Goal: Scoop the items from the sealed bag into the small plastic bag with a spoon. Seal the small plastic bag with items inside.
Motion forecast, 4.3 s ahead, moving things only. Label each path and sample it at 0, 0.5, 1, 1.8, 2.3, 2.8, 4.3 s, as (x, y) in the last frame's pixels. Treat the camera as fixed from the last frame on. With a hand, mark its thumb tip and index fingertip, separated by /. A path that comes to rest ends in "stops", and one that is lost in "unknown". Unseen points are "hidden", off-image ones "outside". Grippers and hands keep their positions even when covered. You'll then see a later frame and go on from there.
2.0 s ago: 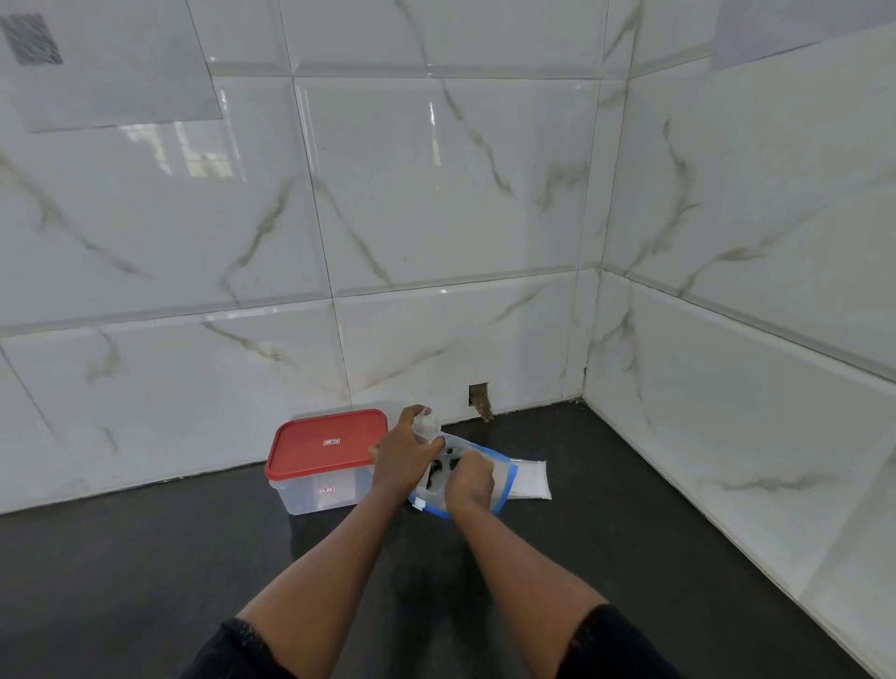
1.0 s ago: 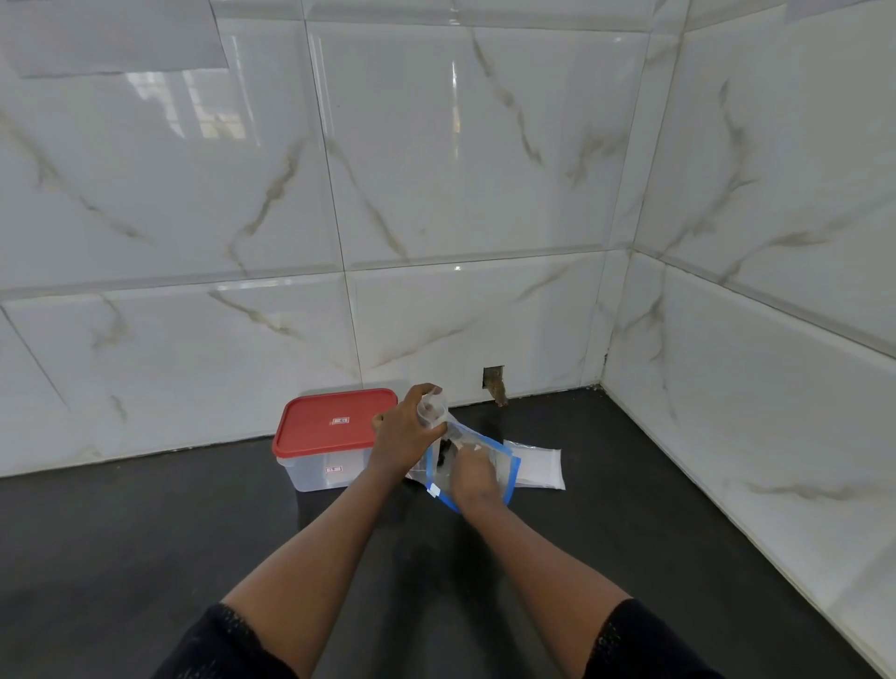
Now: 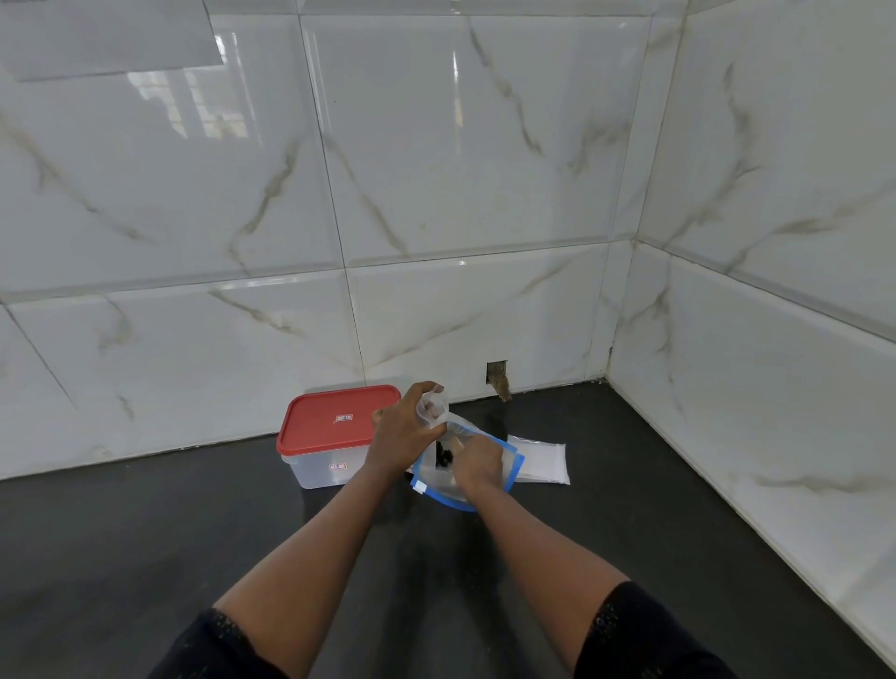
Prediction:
large clear zip bag with blue seal: (462, 465) (461, 460) (469, 448) (471, 467) (473, 469) (471, 463) (472, 491)
wooden spoon: hidden (452, 459) (479, 457) (487, 402) (449, 401) (494, 402) (495, 516)
small clear plastic bag: (431, 409) (431, 408) (435, 398) (431, 414) (431, 416) (430, 411) (534, 411)
left hand: (446, 423)/(436, 385) (447, 424)/(440, 387) (457, 409)/(441, 380) (459, 434)/(437, 397) (459, 428)/(433, 399) (453, 419)/(433, 393) (510, 354)/(552, 382)
right hand: (466, 448)/(470, 445) (465, 446)/(463, 447) (490, 452)/(496, 445) (537, 386)/(522, 388) (473, 382)/(460, 381) (540, 371)/(529, 383) (541, 388)/(533, 385)

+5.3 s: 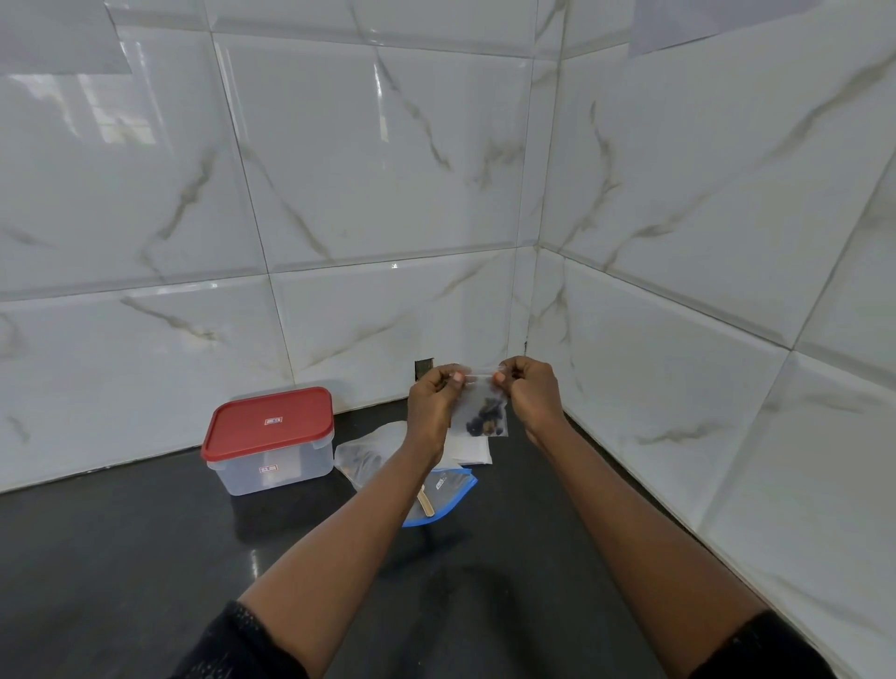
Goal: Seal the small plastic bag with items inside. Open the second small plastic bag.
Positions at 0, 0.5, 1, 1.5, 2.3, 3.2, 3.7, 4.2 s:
small clear plastic bag: (480, 406) (482, 408) (507, 423) (532, 430) (549, 454) (554, 474) (561, 476) (561, 476)
small clear plastic bag: hidden hidden hidden hidden hidden hidden (465, 445) (478, 397)
left hand: (461, 375)/(471, 375) (472, 384)/(474, 381) (503, 399)/(502, 399) (518, 403)/(531, 410) (525, 431)/(534, 432) (535, 433)/(533, 424) (437, 419)/(438, 425) (479, 377)/(474, 400)
right hand: (502, 379)/(496, 379) (490, 384)/(491, 383) (514, 398)/(515, 395) (546, 413)/(541, 404) (566, 432)/(564, 430) (589, 459)/(592, 460) (484, 452)/(493, 448) (493, 402)/(492, 400)

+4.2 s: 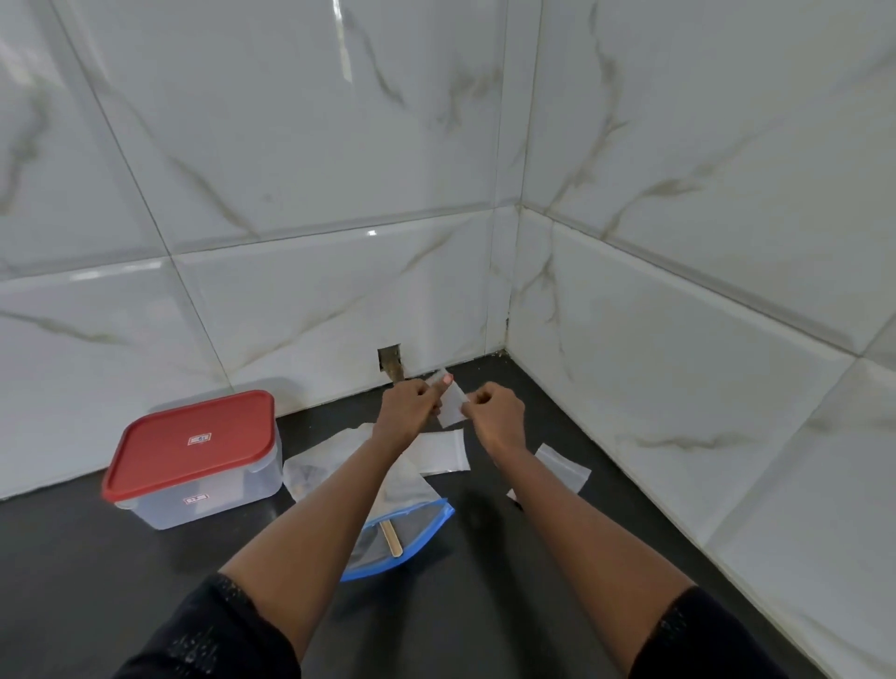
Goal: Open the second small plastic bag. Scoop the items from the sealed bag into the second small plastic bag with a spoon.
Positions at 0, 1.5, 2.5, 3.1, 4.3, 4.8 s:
large clear zip bag with blue seal: (375, 497) (375, 497) (375, 497) (373, 504) (372, 489) (356, 489)
small clear plastic bag: (448, 399) (459, 433) (397, 453) (368, 478) (328, 439) (305, 442)
left hand: (448, 377)/(443, 404) (471, 405)/(462, 405) (422, 479)/(403, 422) (374, 529)/(367, 446) (345, 461)/(330, 414) (322, 464)/(320, 418)
right hand: (465, 405)/(465, 403) (485, 410)/(464, 398) (401, 567)/(405, 554) (392, 492)/(387, 487) (370, 492)/(353, 482) (367, 465)/(357, 460)

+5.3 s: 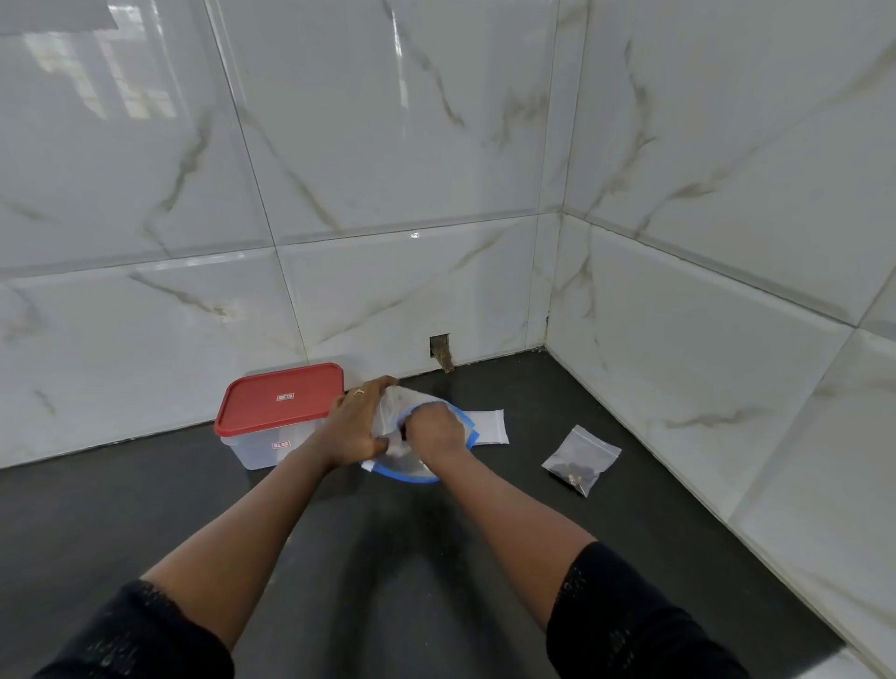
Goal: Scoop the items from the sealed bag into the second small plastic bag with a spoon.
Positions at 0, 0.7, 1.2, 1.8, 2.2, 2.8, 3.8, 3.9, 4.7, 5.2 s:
large clear zip bag with blue seal: (416, 440) (413, 445) (407, 441) (402, 439) (407, 431) (397, 440) (413, 437) (413, 439) (425, 429) (426, 432)
wooden spoon: hidden (388, 438) (414, 425) (397, 440) (399, 435) (386, 446) (424, 451) (421, 453) (449, 423) (439, 366)
small clear plastic bag: (388, 410) (379, 392) (384, 384) (381, 384) (381, 377) (370, 388) (384, 381) (388, 383) (386, 376) (392, 387)
left hand: (390, 442)/(393, 380) (395, 407)/(386, 366) (390, 402)/(398, 363) (390, 398)/(394, 363) (396, 392)/(389, 356) (381, 404)/(383, 372) (406, 400)/(385, 361) (408, 401)/(388, 362) (410, 393)/(383, 356) (420, 399)/(397, 370)
right hand: (418, 419)/(419, 421) (398, 441)/(396, 436) (434, 423)/(431, 425) (421, 425)/(414, 427) (425, 422)/(425, 421) (409, 425)/(400, 425) (453, 434)/(448, 431) (452, 437)/(446, 434) (495, 413)/(476, 414) (484, 354)/(472, 355)

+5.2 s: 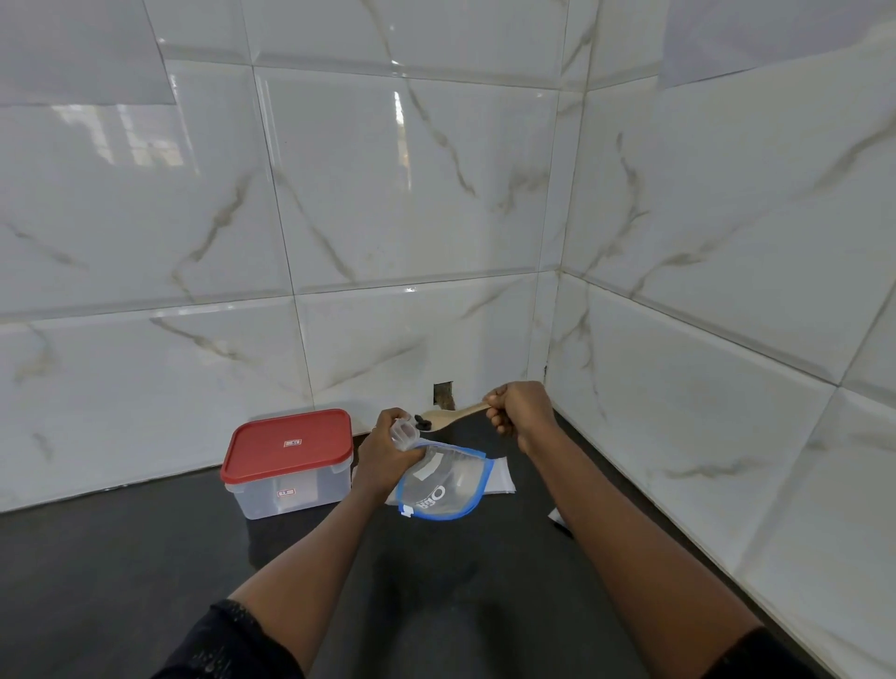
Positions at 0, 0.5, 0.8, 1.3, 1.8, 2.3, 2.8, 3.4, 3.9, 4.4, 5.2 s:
large clear zip bag with blue seal: (442, 480) (444, 484) (441, 480) (418, 477) (418, 479) (415, 477) (418, 476) (424, 474) (416, 466) (427, 465) (440, 461)
wooden spoon: (455, 414) (426, 415) (428, 411) (420, 451) (411, 464) (399, 462) (393, 469) (416, 461) (393, 468) (402, 461) (464, 439)
small clear plastic bag: (405, 434) (405, 436) (402, 433) (383, 424) (386, 424) (377, 422) (383, 424) (391, 424) (376, 422) (390, 419) (395, 412)
left hand: (432, 447)/(410, 418) (431, 449)/(406, 418) (427, 440)/(401, 412) (399, 436)/(392, 408) (396, 441)/(397, 408) (388, 439)/(390, 405) (393, 441)/(395, 409) (405, 443)/(401, 413) (385, 439)/(387, 406) (405, 434)/(398, 404) (417, 427)/(393, 394)
right hand: (497, 403)/(487, 405) (449, 392)/(438, 393) (459, 390)/(447, 389) (444, 456)/(433, 453) (428, 459)/(424, 463) (406, 458)/(405, 461) (412, 468)/(408, 462) (433, 460)/(435, 462) (415, 453)/(412, 454) (421, 461)/(417, 462) (506, 425)/(490, 428)

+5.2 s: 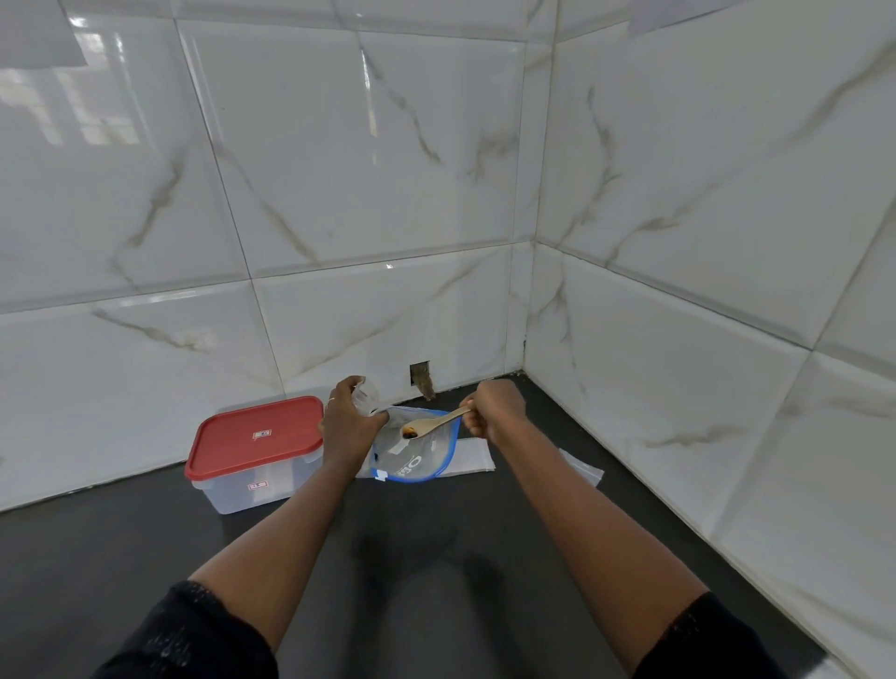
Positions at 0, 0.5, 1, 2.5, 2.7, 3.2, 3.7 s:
large clear zip bag with blue seal: (414, 445) (417, 456) (415, 458) (387, 459) (385, 459) (394, 457) (396, 457)
wooden spoon: (437, 421) (405, 389) (382, 390) (373, 461) (369, 457) (376, 460) (385, 464)
small clear plastic bag: (365, 398) (373, 411) (368, 414) (351, 409) (348, 408) (359, 409) (363, 409)
left hand: (389, 412)/(363, 379) (397, 419)/(371, 393) (393, 416)/(363, 393) (361, 428)/(365, 397) (358, 426)/(362, 394) (369, 426)/(371, 393) (375, 428)/(374, 395)
right hand: (480, 405)/(463, 409) (436, 369)/(424, 377) (407, 372)/(389, 371) (392, 440)/(391, 442) (397, 441)/(392, 448) (406, 443)/(401, 443) (411, 439)/(415, 441)

